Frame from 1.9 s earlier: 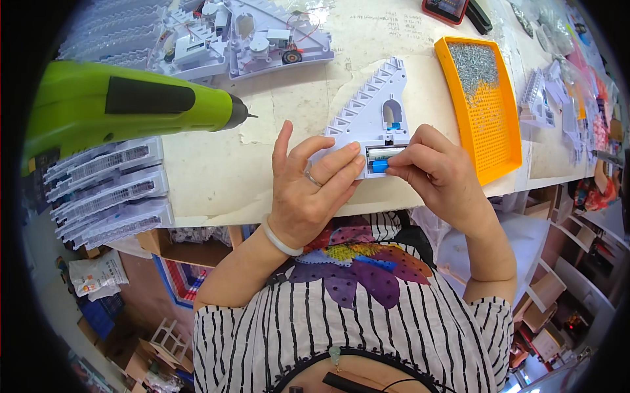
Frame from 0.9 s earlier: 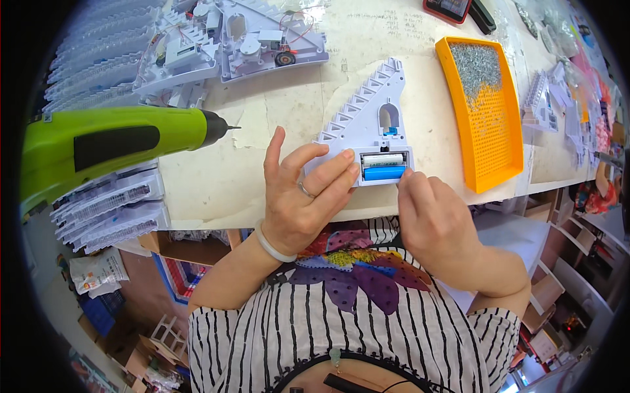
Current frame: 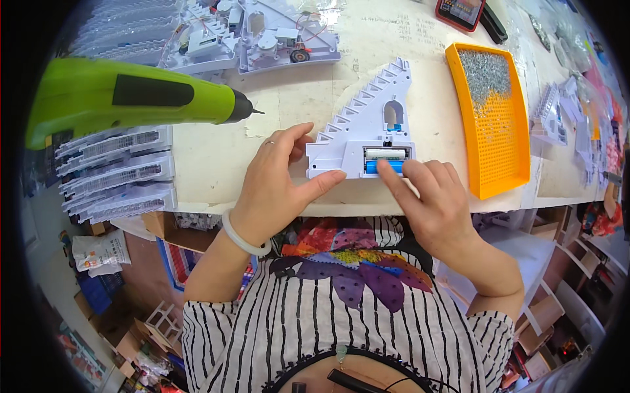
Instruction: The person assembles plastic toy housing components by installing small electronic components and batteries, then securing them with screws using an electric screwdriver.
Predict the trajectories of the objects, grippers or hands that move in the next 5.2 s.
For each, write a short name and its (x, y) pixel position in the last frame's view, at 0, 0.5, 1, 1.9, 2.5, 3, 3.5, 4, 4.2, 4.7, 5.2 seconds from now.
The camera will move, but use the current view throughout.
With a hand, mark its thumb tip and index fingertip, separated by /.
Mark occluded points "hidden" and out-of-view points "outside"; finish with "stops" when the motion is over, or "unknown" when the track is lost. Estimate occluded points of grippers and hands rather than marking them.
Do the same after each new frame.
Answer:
white stair-shaped toy housing: (372, 126) (391, 137) (400, 136) (400, 94) (392, 88) (397, 90) (398, 96) (407, 89) (404, 93) (406, 93) (388, 100)
blue battery: (387, 167) (390, 180) (395, 190) (402, 147) (393, 136) (397, 139) (398, 149) (408, 141) (406, 144) (408, 145) (395, 163)
left hand: (335, 175)/(307, 127) (353, 191)/(332, 128) (354, 198)/(330, 108) (366, 140)/(355, 89) (356, 118)/(355, 94) (361, 119)/(360, 95) (355, 120)/(355, 97) (359, 111)/(362, 89) (361, 116)/(360, 93) (363, 117)/(360, 93) (363, 161)/(348, 91)
right hand: (403, 197)/(394, 166) (393, 181)/(418, 123) (400, 199)/(398, 145) (413, 141)/(408, 113) (402, 130)/(404, 99) (409, 137)/(406, 102) (421, 154)/(408, 115) (436, 147)/(415, 109) (431, 148)/(410, 108) (435, 149)/(409, 109) (417, 165)/(410, 127)

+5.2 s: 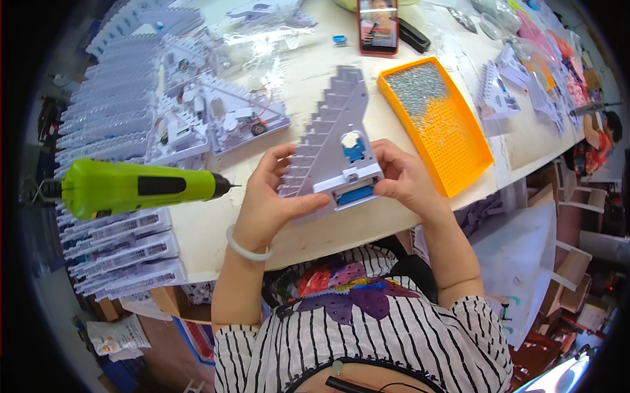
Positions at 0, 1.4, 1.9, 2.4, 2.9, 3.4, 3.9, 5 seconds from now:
white stair-shaped toy housing: (333, 145) (362, 183) (356, 142) (358, 185) (361, 183) (362, 182) (352, 182) (334, 166)
blue battery: (354, 196) hidden (360, 222) stops
green electric screwdriver: (141, 187) (141, 187) (131, 149) (502, 72) (497, 93) (495, 93) (501, 98) (443, 72)
left hand: (327, 203)/(300, 149) (375, 206)/(368, 162) (367, 223)/(362, 181) (368, 219)/(353, 159) (366, 221)/(354, 161) (367, 222)/(354, 161) (357, 193)/(350, 161) (367, 236)/(368, 183)
right hand: (373, 190)/(361, 161) (378, 185)/(381, 148) (153, 196)/(154, 146) (464, 104)/(466, 63) (449, 84)/(455, 76) (447, 81)/(455, 82) (453, 86)/(462, 86) (361, 84)/(376, 74)

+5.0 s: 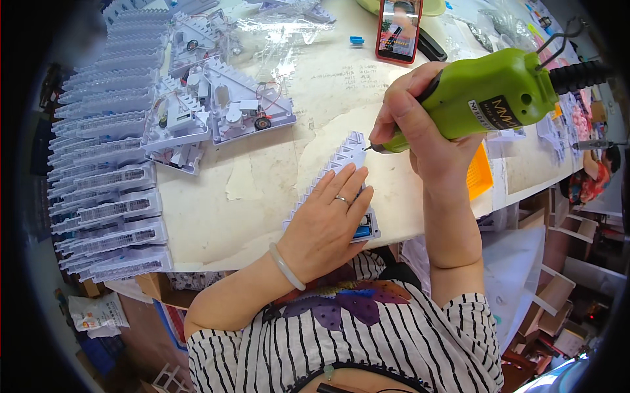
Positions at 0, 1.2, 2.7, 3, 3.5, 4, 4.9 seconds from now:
white stair-shaped toy housing: (340, 172) (351, 169) (363, 208) (363, 208) (363, 208) (333, 190) (336, 176)
green electric screwdriver: (471, 100) (529, 132) (525, 144) (548, 164) (519, 152) (444, 104) (507, 139)
left hand: (363, 243)/(371, 192) (364, 241)/(381, 191) (376, 182)/(386, 166) (383, 184)/(383, 171) (362, 217)/(356, 192) (343, 249)/(360, 227) (336, 225)/(353, 214)
right hand: (386, 97)/(402, 89) (490, 109)/(497, 108) (471, 121)/(482, 117) (489, 133)/(501, 119) (429, 139)/(461, 114) (348, 107)/(362, 99) (468, 117)/(472, 114)

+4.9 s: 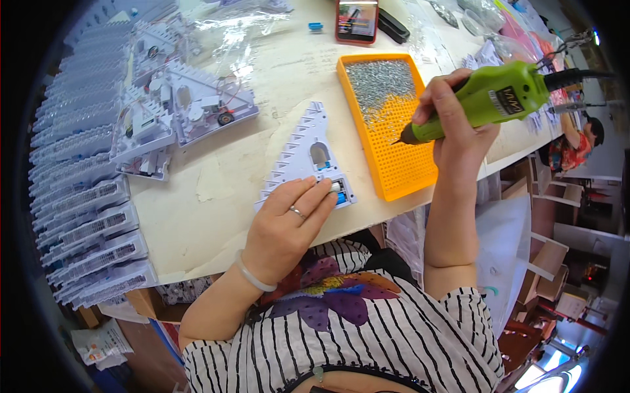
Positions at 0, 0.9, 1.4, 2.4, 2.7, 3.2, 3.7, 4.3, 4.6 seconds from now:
white stair-shaped toy housing: (303, 160) (321, 153) (321, 153) (302, 165) (303, 164) (303, 163) (302, 155) (301, 155) (309, 151)
green electric screwdriver: (480, 100) (488, 114) (520, 141) (457, 139) (433, 131) (430, 107) (478, 110) (474, 112) (500, 119)
left hand: (313, 213)/(328, 199) (328, 208)/(337, 186) (344, 183)/(336, 173) (323, 224)/(333, 207) (325, 221)/(332, 205) (322, 219)/(334, 203) (317, 210)/(329, 195) (317, 206)/(330, 198) (340, 204)/(346, 182)
right hand: (435, 83)/(440, 81) (438, 94)/(443, 93) (489, 122)/(491, 95) (379, 137)/(405, 111) (328, 146)/(358, 118) (325, 137)/(341, 106) (428, 90)/(437, 88) (423, 91)/(431, 91) (453, 92)/(457, 94)

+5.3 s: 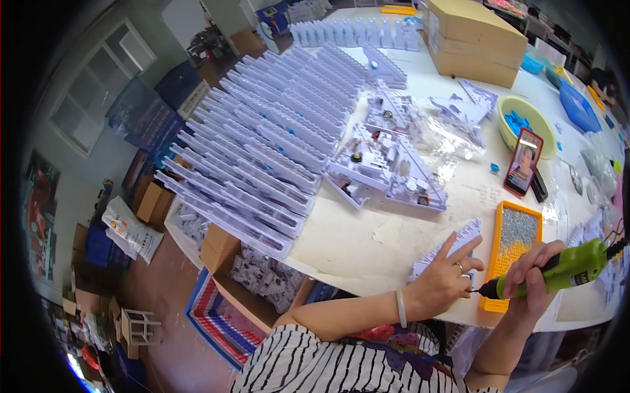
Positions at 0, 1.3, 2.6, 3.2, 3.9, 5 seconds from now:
green electric screwdriver: (551, 272) (546, 269) (560, 258) (567, 263) (537, 260) (488, 252)
left hand: (464, 296)/(462, 291) (436, 285)/(446, 281) (428, 284)/(444, 281) (443, 289)/(458, 273) (444, 280)/(440, 275) (426, 279)/(416, 234)
right hand: (531, 271)/(542, 259) (507, 258)/(523, 251) (537, 241)/(543, 238) (546, 241)/(551, 239) (524, 253)/(529, 240) (467, 247)/(477, 234)

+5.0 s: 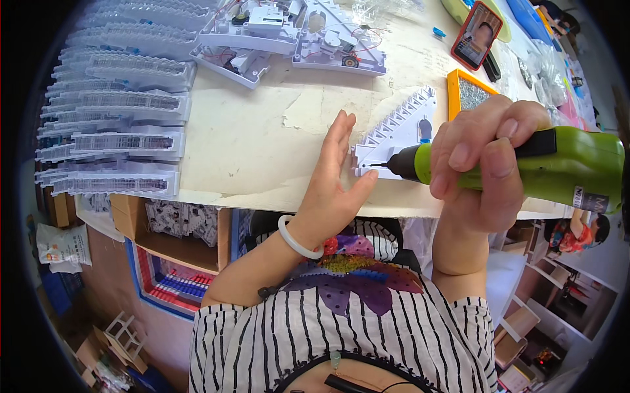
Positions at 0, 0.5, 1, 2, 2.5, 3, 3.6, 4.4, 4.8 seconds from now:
green electric screwdriver: (532, 165) (502, 152) (489, 148) (539, 186) (533, 191) (538, 202) (575, 220) (535, 122) (520, 113)
left hand: (373, 177)/(345, 115) (376, 176)/(344, 115) (376, 176)/(349, 116) (358, 166)/(368, 129) (378, 178)/(397, 161) (415, 197)/(429, 187) (431, 193)/(432, 186) (379, 195)/(399, 174) (380, 197)/(401, 175)
right hand: (490, 148)/(503, 126) (423, 138)/(450, 121) (382, 142)/(408, 153) (504, 162)/(511, 160) (498, 167)/(507, 166) (509, 178)/(514, 178) (565, 203)/(572, 192) (470, 90)/(484, 104) (446, 90)/(459, 97)

